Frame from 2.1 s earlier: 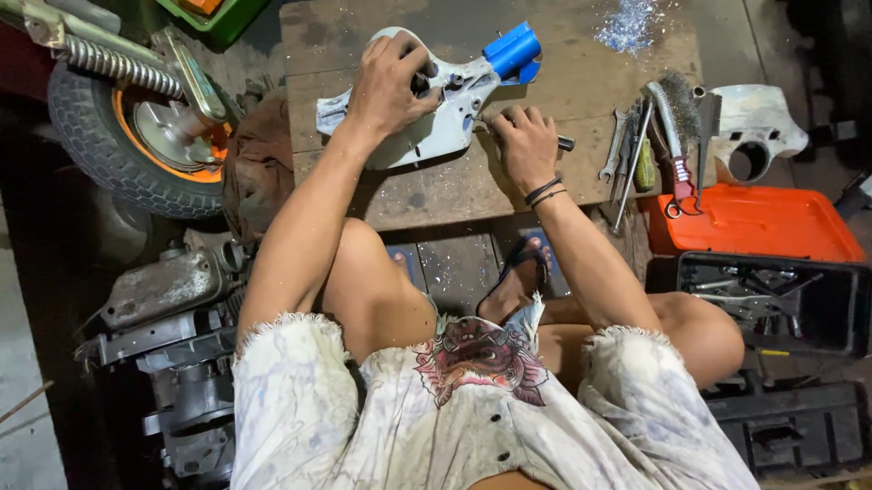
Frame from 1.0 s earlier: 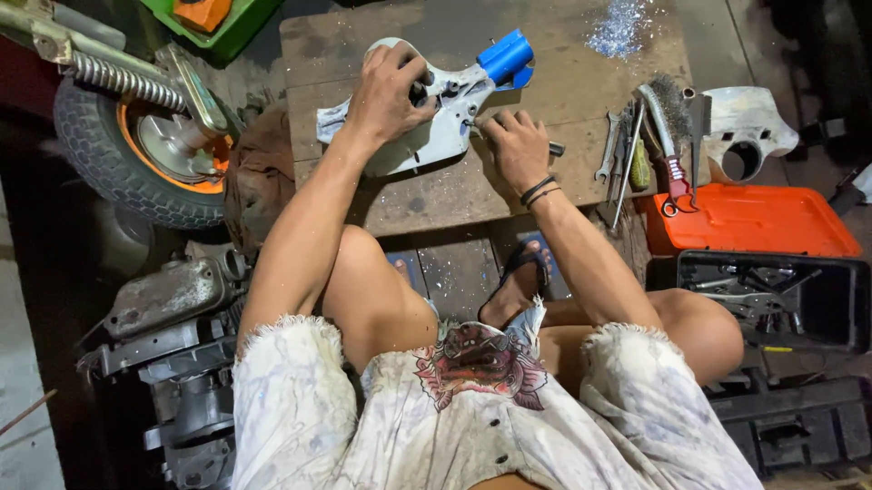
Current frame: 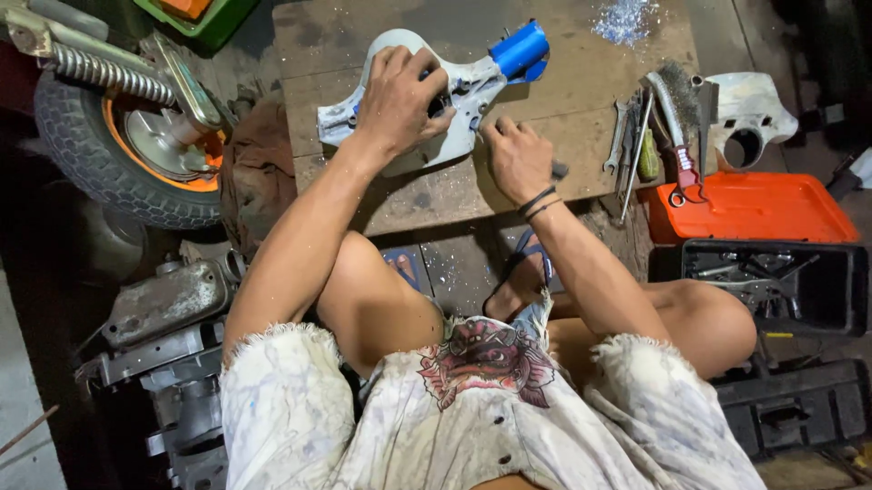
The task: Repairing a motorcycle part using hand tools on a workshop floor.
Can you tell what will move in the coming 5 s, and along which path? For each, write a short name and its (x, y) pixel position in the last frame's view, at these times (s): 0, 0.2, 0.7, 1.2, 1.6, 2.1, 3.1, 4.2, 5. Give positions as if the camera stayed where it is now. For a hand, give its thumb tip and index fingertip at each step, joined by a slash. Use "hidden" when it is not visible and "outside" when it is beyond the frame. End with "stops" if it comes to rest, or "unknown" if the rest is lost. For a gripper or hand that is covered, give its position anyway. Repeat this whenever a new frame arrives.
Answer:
black-handled screwdriver: (529, 151) (518, 154) (517, 163) (520, 160) (522, 145) (530, 132) (530, 137) stops
right hand: (500, 141)/(490, 137) (492, 146)/(483, 144) (481, 149)/(483, 146) (490, 142)/(489, 144) (479, 142)/(483, 136) (493, 135)/(485, 138) (498, 127)/(501, 135) (480, 130)/(485, 132) (483, 134)/(489, 134)

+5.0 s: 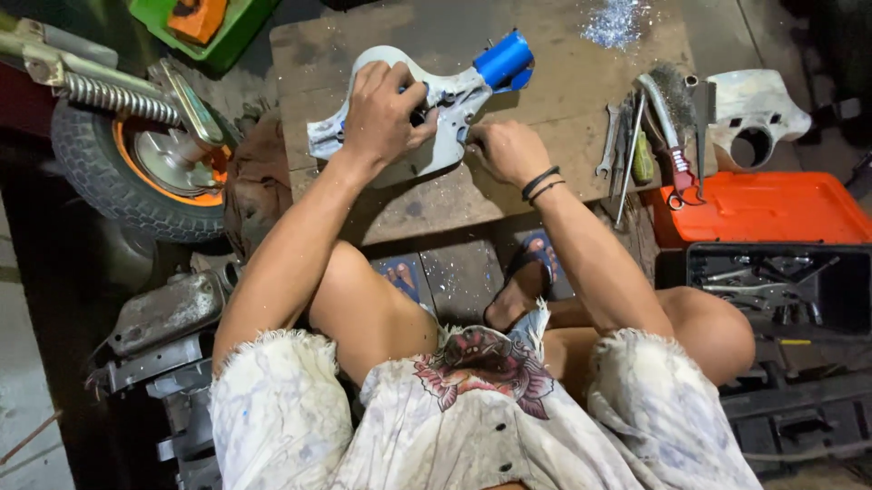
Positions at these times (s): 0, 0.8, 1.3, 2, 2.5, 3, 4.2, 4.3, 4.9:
black-handled screwdriver: (511, 148) (505, 143) (499, 145) (497, 141) (509, 117) (504, 119) (500, 136) (525, 133) (514, 113)
left hand: (430, 106)/(413, 99) (429, 109)/(414, 104) (434, 112)/(418, 95) (433, 107)/(414, 95) (427, 98)/(410, 86) (428, 96)/(411, 82) (428, 93)/(406, 84) (430, 99)/(413, 78) (414, 118)/(415, 91)
right hand: (470, 145)/(477, 145) (468, 146)/(473, 143) (475, 139)/(475, 143) (474, 134)/(479, 139) (478, 124)/(478, 134) (484, 122)/(485, 137) (465, 148)/(466, 144) (484, 140)/(486, 136) (485, 110)/(478, 105)

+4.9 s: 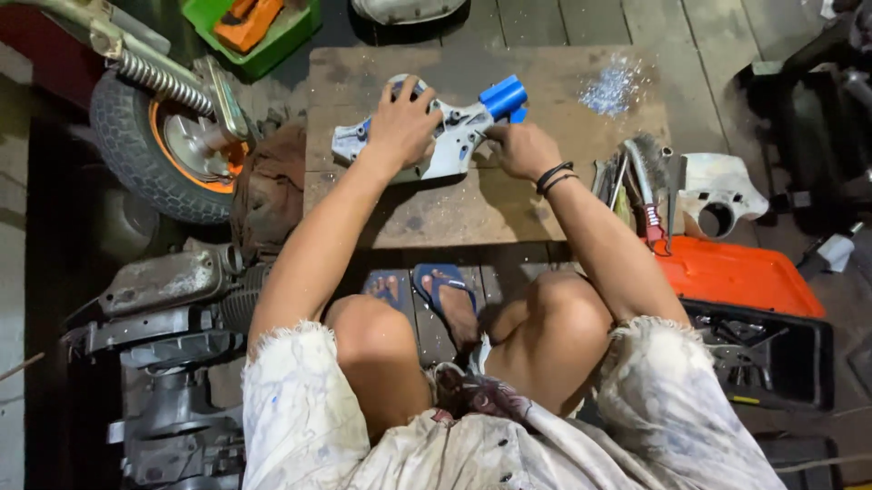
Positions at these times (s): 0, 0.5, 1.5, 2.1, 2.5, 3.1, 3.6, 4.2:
white and blue scooter handlebar housing: (429, 131) (426, 121) (413, 109) (416, 108) (415, 104) (415, 104) (415, 104) (451, 95)
black-handled screwdriver: (518, 146) (544, 134) (487, 135) (487, 128) (560, 172) (559, 204) stops
metal putty scraper: (676, 186) (676, 186) (676, 186) (676, 186) (676, 186) (686, 200) (694, 211) (533, 100)
left hand: (430, 139)/(434, 116) (430, 138)/(440, 106) (375, 153)/(360, 114) (370, 152)/(361, 111) (471, 179)/(474, 154) (524, 190)/(528, 162) (562, 205)/(561, 180) (445, 115)/(438, 97)
right hand: (492, 142)/(486, 138) (526, 125)/(524, 121) (444, 142)/(461, 113) (439, 132)/(461, 108) (550, 155)/(557, 155) (658, 151)/(657, 153) (685, 198)/(693, 210) (548, 113)/(547, 106)

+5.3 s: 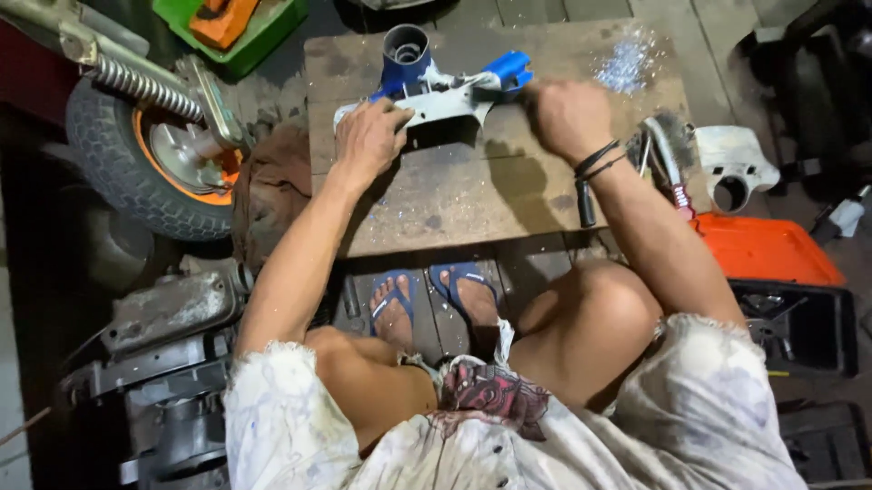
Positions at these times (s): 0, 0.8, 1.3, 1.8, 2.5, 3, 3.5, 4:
metal putty scraper: (518, 95) (521, 101) (519, 115) (516, 123) (476, 119) (535, 72) (576, 54) (595, 62)
left hand: (401, 132)/(411, 113) (399, 131)/(409, 111) (402, 156)/(415, 135) (401, 165)/(414, 151) (398, 163)/(415, 150) (399, 171)/(415, 150) (413, 133)/(399, 109) (428, 130)/(383, 59)
right hand: (532, 92)/(541, 111) (543, 101)/(543, 106) (534, 121)/(536, 111) (526, 128)/(536, 128) (484, 125)/(488, 114) (560, 68)/(560, 75) (595, 57)/(604, 66) (613, 81)/(619, 79)

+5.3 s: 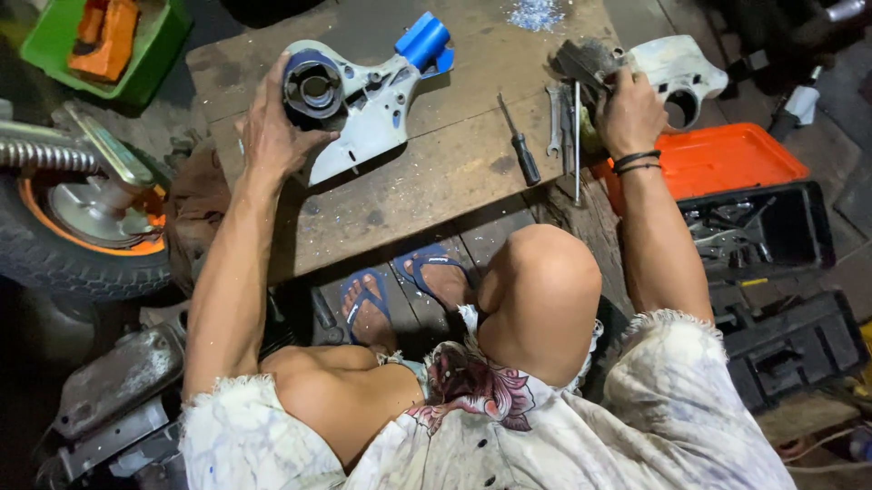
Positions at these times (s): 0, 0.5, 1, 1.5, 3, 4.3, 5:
metal putty scraper: (587, 71) (574, 68) (555, 83) stops
left hand: (334, 139)/(285, 54) (338, 137)/(280, 50) (335, 132)/(283, 60) (321, 145)/(294, 70) (340, 147)/(308, 80) (333, 144)/(307, 78) (334, 141)/(305, 70)
right hand: (605, 90)/(620, 82) (571, 90)/(593, 73) (583, 100)/(583, 95) (566, 77)/(578, 77) (399, 113)/(392, 110) (375, 104)/(403, 107) (382, 118)/(395, 114)

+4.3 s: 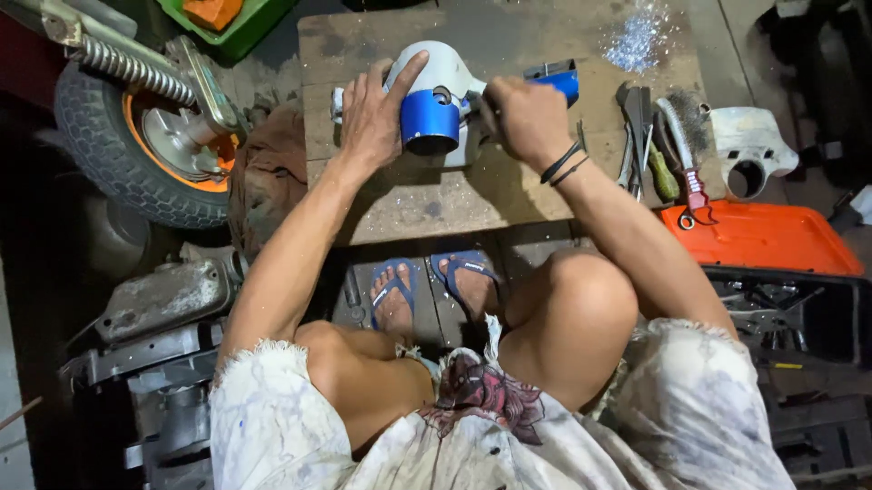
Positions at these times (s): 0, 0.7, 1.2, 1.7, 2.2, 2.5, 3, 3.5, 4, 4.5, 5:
small thin metal scraping tool: (480, 105) (474, 103) (478, 96) (472, 101) (477, 96) (473, 100) (483, 99) (475, 112) (479, 117) (484, 115) (497, 106)
right hand: (473, 97)/(496, 107) (471, 112)/(485, 112) (489, 84)/(498, 93) (482, 104)/(484, 111) (467, 93)/(486, 94) (484, 101)/(486, 111) (485, 99)/(497, 99) (470, 115)/(485, 120) (473, 123)/(489, 125) (488, 120)/(486, 119) (501, 94)/(512, 108)

